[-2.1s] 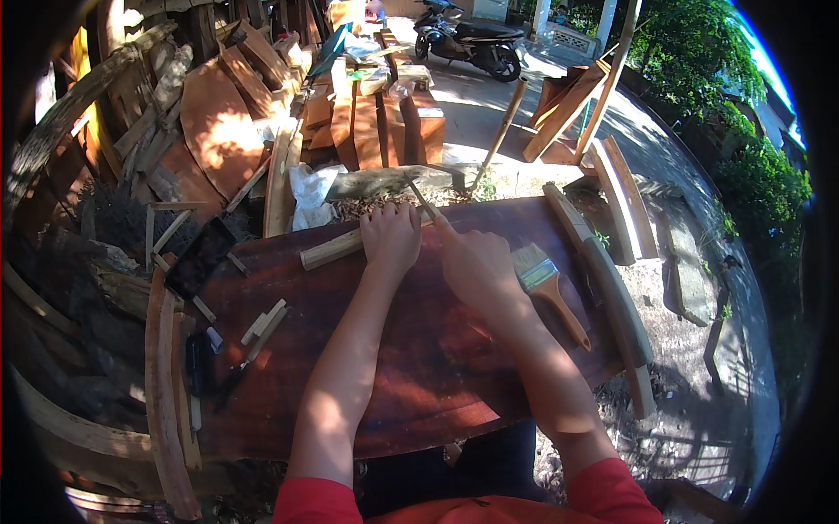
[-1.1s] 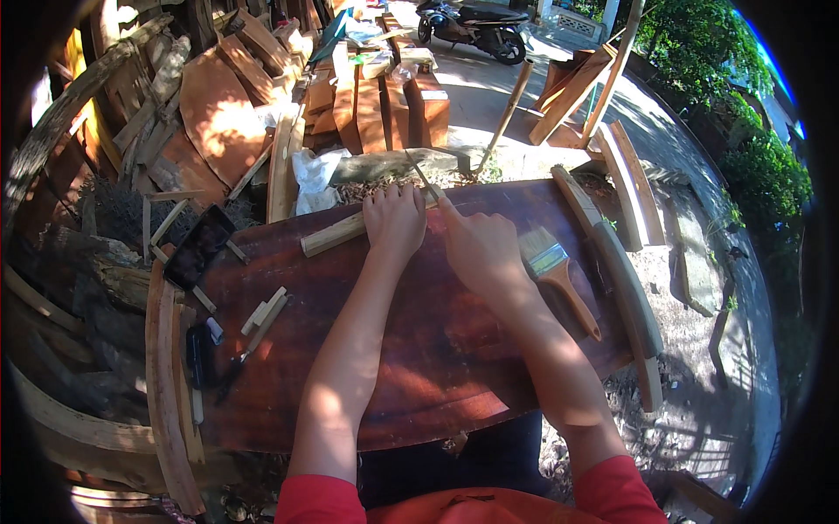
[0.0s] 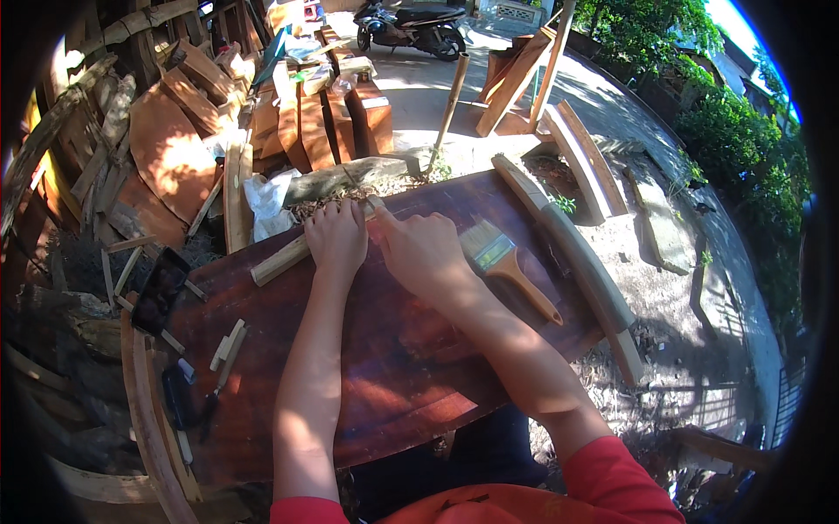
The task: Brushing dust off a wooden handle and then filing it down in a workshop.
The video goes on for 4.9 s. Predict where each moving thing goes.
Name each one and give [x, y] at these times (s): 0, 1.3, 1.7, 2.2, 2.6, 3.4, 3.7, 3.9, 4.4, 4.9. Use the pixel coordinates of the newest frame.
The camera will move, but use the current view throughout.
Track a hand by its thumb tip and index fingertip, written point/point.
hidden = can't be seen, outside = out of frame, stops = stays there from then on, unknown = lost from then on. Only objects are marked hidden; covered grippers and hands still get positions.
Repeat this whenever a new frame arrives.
right hand: [390, 236]/[385, 208] [410, 235]/[394, 207] [407, 238]/[392, 212] [404, 232]/[395, 209] [402, 234]/[395, 211] [405, 229]/[396, 210] stops

